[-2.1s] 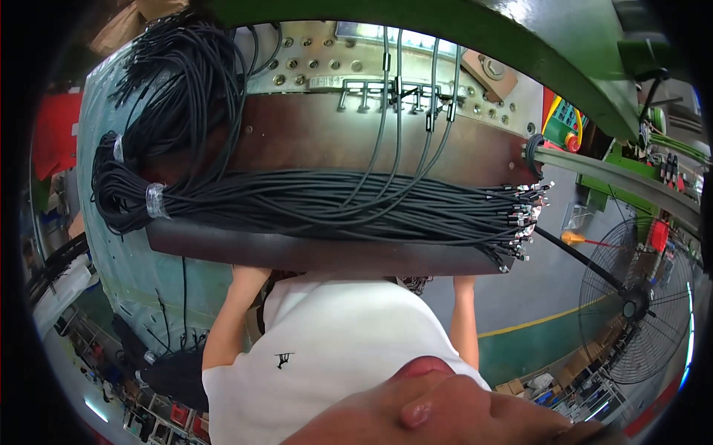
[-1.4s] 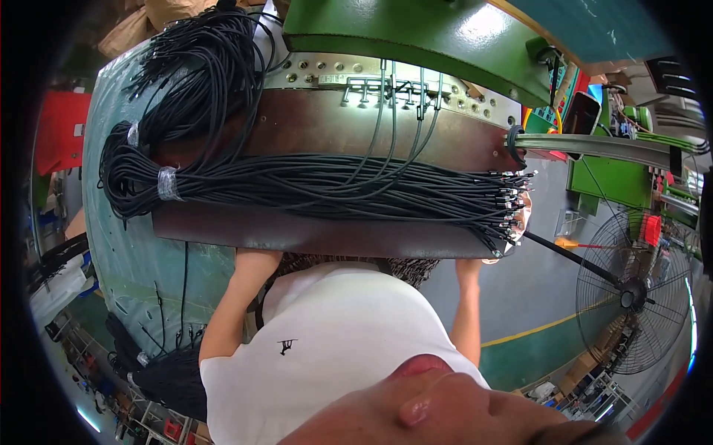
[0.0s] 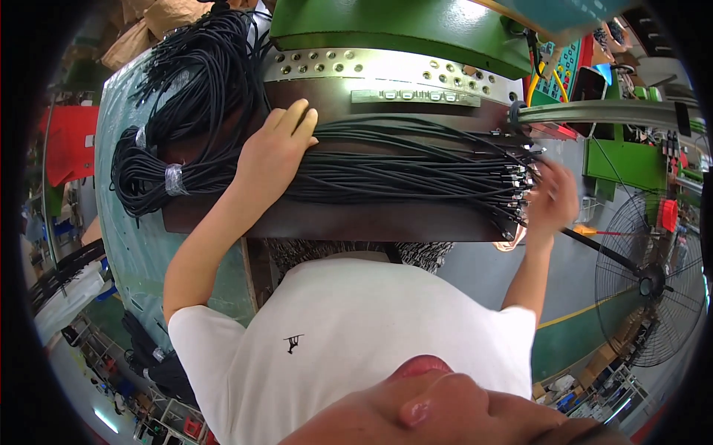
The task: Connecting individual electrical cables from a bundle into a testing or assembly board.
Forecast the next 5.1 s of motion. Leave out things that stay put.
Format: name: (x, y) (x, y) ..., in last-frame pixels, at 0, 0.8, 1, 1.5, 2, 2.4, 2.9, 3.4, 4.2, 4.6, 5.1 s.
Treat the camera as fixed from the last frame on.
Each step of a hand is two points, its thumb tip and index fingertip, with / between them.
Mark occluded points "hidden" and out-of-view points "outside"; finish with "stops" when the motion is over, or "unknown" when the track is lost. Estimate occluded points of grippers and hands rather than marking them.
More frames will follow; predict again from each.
slotted metal fixture bar: (414, 97) (414, 97) (414, 97) (414, 97) (408, 138) stops
bunch of four black cables: hidden (501, 182) (506, 202) (399, 170) (398, 173) (389, 173) (393, 182) (409, 184) (402, 189) (419, 191) (423, 188)
left hand: (324, 140)/(317, 105) (507, 181)/(492, 190) (484, 220)/(484, 227) (402, 184)/(414, 189) (391, 184)/(407, 184) (373, 175)/(398, 186) (376, 179)/(391, 185) (399, 177)/(409, 203) (379, 177)/(388, 190) (422, 161)/(423, 201) (426, 170)/(425, 210)
right hand: (538, 165)/(541, 161) (493, 220)/(499, 208) (541, 214)/(510, 185) (431, 126)/(426, 88) (426, 154)/(420, 141) (402, 143)/(408, 135) (423, 144)/(428, 135) (423, 141)/(421, 131) (462, 138)/(463, 135) (442, 148)/(453, 144) (450, 150)/(447, 141)

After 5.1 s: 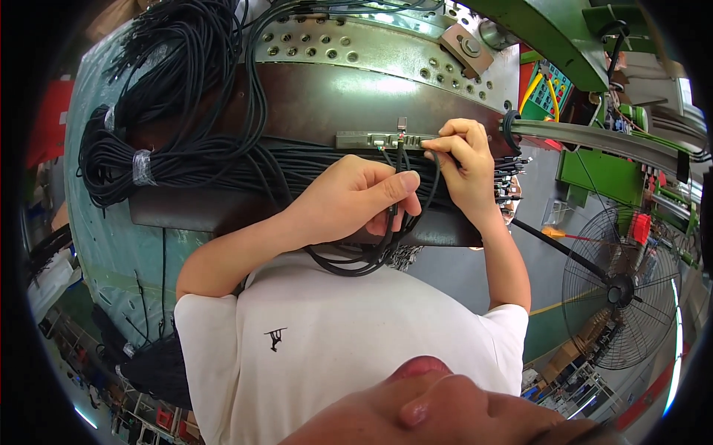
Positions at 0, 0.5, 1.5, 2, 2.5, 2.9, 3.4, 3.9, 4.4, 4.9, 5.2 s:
slotted metal fixture bar: (399, 140) (403, 141) (410, 133) (412, 133) (405, 140) (405, 140) (405, 140) outside hidden hidden hidden
slotted metal fixture bar: hidden hidden hidden hidden (411, 4) (400, 8) (399, 83) (401, 89) stops
bunch of four black cables: (340, 8) (340, 8) (340, 8) (340, 8) (392, 17) (412, 79) (158, 43) hidden hidden hidden hidden
bunch of four black cables: (405, 191) (408, 198) (421, 197) (420, 194) (412, 201) (412, 201) (412, 201) (404, 93) (408, 55) (409, 63) (410, 66)
black branched plastic runner: hidden hidden hidden hidden hidden (401, 22) (399, 99) (410, 109) stops
left hand: (415, 178)/(408, 217) (428, 161)/(410, 207) (370, 138)/(381, 135) (370, 135)/(380, 130) (424, 42)/(386, 44) (429, 49)/(446, 82) (108, 60)/(122, 60) (412, 70)/(435, 105) (381, 14)/(376, 5) (367, 18)/(370, 3) (361, 14)/outside
right hand: (435, 152)/(433, 143) (438, 150)/(436, 136) (449, 152)/(453, 146) (450, 147)/(449, 141) (459, 10)/(459, 13) (433, 20)/(438, 14) (435, 104)/(442, 82) (427, 14)/(429, 8) (443, 24)/(429, 3) (430, 27)/(440, 22) (439, 27)/(448, 20)

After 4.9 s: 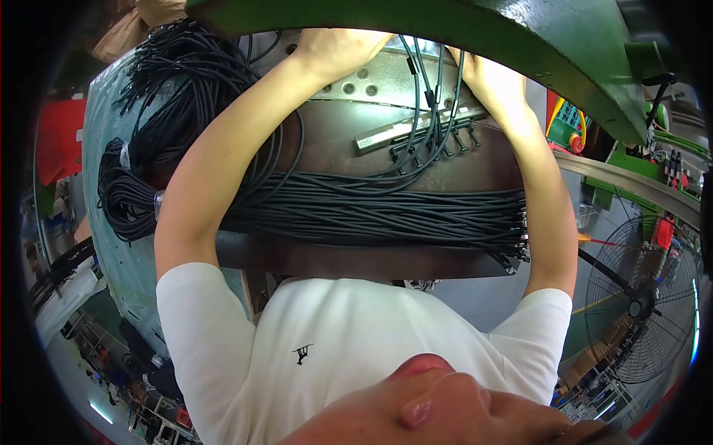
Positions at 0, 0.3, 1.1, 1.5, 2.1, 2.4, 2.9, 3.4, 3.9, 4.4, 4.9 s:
slotted metal fixture bar: (421, 127) (421, 127) (421, 127) (421, 127) (421, 127) (421, 127) (421, 127) (425, 105) (438, 180) (428, 185) (428, 185)
bunch of four black cables: (432, 89) (434, 92) (417, 107) stops
bunch of four black cables: hidden hidden hidden hidden hidden hidden hidden hidden (459, 244) (413, 211) (360, 216)
black branched plastic runner: (437, 147) (437, 147) (437, 147) (437, 147) (437, 147) (468, 166) hidden hidden hidden hidden hidden
left hand: (384, 39)/(385, 21) (377, 34)/(376, 14) (282, 248)/(278, 235) (282, 242)/(284, 233) (428, 314)/(451, 266) (331, 238)/(328, 175) (259, 183)/(258, 170) (417, 243)/(397, 213) (455, 273)/(459, 280) (421, 229)/(431, 238) (372, 224)/(394, 223)
right hand: (453, 45)/(462, 38) (462, 45)/(470, 35) (469, 252)/(477, 239) (471, 246)/(479, 235) (476, 190)/(484, 172) (484, 159)/(495, 145) (521, 178)/(535, 157) (445, 101)/(442, 88) (466, 169)/(456, 156) (452, 217)/(451, 195) (456, 175)/(456, 170)

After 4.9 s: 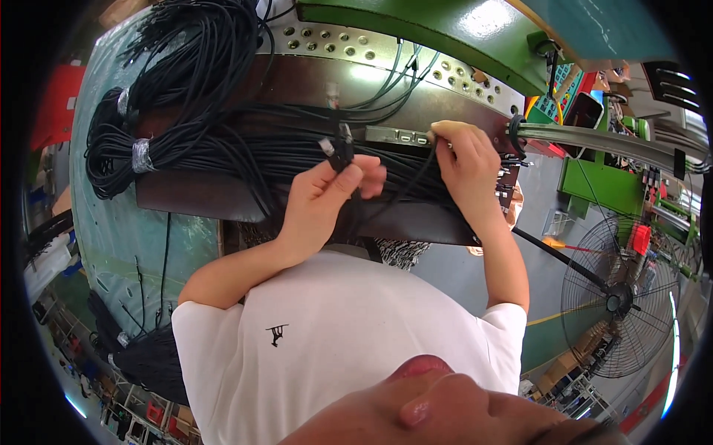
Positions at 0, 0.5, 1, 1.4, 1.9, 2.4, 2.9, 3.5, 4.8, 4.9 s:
slotted metal fixture bar: (405, 19) (405, 19) (405, 19) (405, 19) (405, 19) (405, 19) (405, 19) (405, 19) (419, 45) (376, 78)
bunch of four black cables: (405, 71) (405, 71) (405, 71) (405, 71) (405, 71) (405, 71) (405, 71) (405, 71) (275, 57) (163, 75)
bunch of four black cables: (348, 165) (376, 155) (391, 171) (390, 170) (414, 169) (424, 184) (419, 179) (434, 174) (433, 185) (433, 185)
black branched plastic runner: hidden hidden hidden hidden hidden hidden hidden hidden (423, 56) (377, 82)
left hand: (360, 166)/(380, 172) (384, 163)/(392, 181) (391, 183)/(399, 211) (390, 181)/(408, 206) (408, 177)/(417, 193) (416, 201)/(421, 218) (396, 152)/(412, 171) (432, 204)/(428, 190) (307, 44)/(291, 73) (118, 43)/(117, 66)
right hand: (439, 137)/(440, 130) (409, 158)/(408, 140) (424, 161)/(418, 142) (429, 159)/(417, 144) (424, 165)/(431, 150) (460, 145)/(460, 136) (442, 149)/(444, 144) (461, 156)/(466, 149) (453, 61)/(461, 63) (423, 80)/(433, 79)

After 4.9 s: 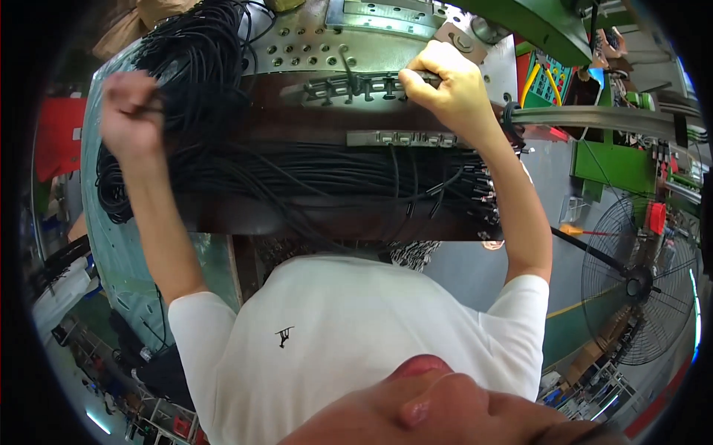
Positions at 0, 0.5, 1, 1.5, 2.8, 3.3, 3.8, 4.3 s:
slotted metal fixture bar: (359, 86) (370, 82) (370, 82) (370, 82) (370, 82) (370, 82) (370, 82) (361, 65)
slotted metal fixture bar: (408, 139) (403, 140) (395, 73) (388, 31) (380, 33) hidden hidden hidden
bunch of four black cables: (421, 187) (408, 193) (376, 45) (390, 61) (388, 75) stops
black branched plastic runner: (359, 89) (372, 103) stops
left hand: (114, 81)/(116, 101) (353, 147)/(346, 170) (398, 0)/(411, 20) (354, 26)/(352, 20) (274, 219)/(269, 203) (277, 215)/(274, 201) (304, 268)/(315, 252) (401, 199)/(393, 145)
right hand: (406, 81)/(416, 79) (423, 146)/(416, 131) (419, 21)/(415, 9) (427, 32)/(424, 22) (455, 231)/(468, 216) (456, 223)/(460, 214) (544, 196)/(547, 184) (412, 69)/(406, 56)

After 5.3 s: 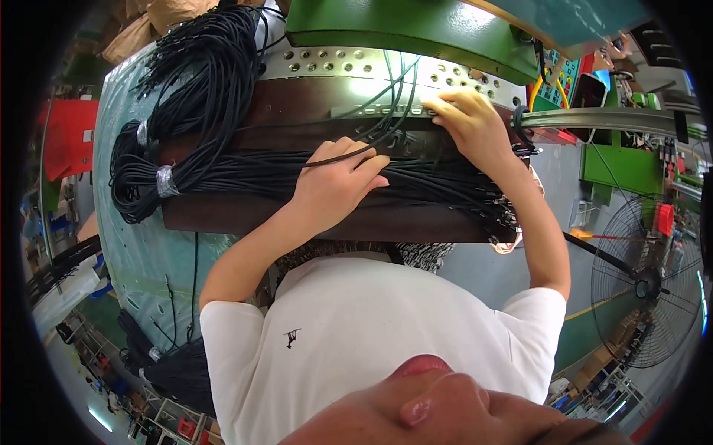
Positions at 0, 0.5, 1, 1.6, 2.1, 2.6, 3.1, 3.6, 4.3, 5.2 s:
slotted metal fixture bar: (396, 110) (407, 111) (407, 111) (407, 111) (407, 111) (417, 109) (430, 143) (426, 147) stops
bunch of four black cables: hidden hidden hidden (491, 207) (436, 196) (387, 170) (413, 194) (391, 179) (402, 179) (420, 172)
black branched plastic runner: (396, 133) (406, 131) (408, 142) hidden hidden hidden hidden hidden hidden hidden
left hand: (383, 184)/(385, 160) (380, 174)/(381, 161) (410, 193)/(398, 184) (490, 207)/(472, 215) (440, 208)/(443, 209) (386, 176)/(407, 180) (407, 198)/(419, 211) (386, 186)/(405, 204) (408, 188)/(414, 216) (410, 181)/(402, 183)
right hand: (439, 117)/(433, 99) (424, 148)/(427, 137) (420, 148)/(427, 134) (558, 227)/(560, 220) (473, 170)/(456, 174) (434, 130)/(432, 109) (442, 150)/(432, 133) (408, 164)/(394, 145) (429, 159)/(422, 141) (471, 147)/(472, 136)

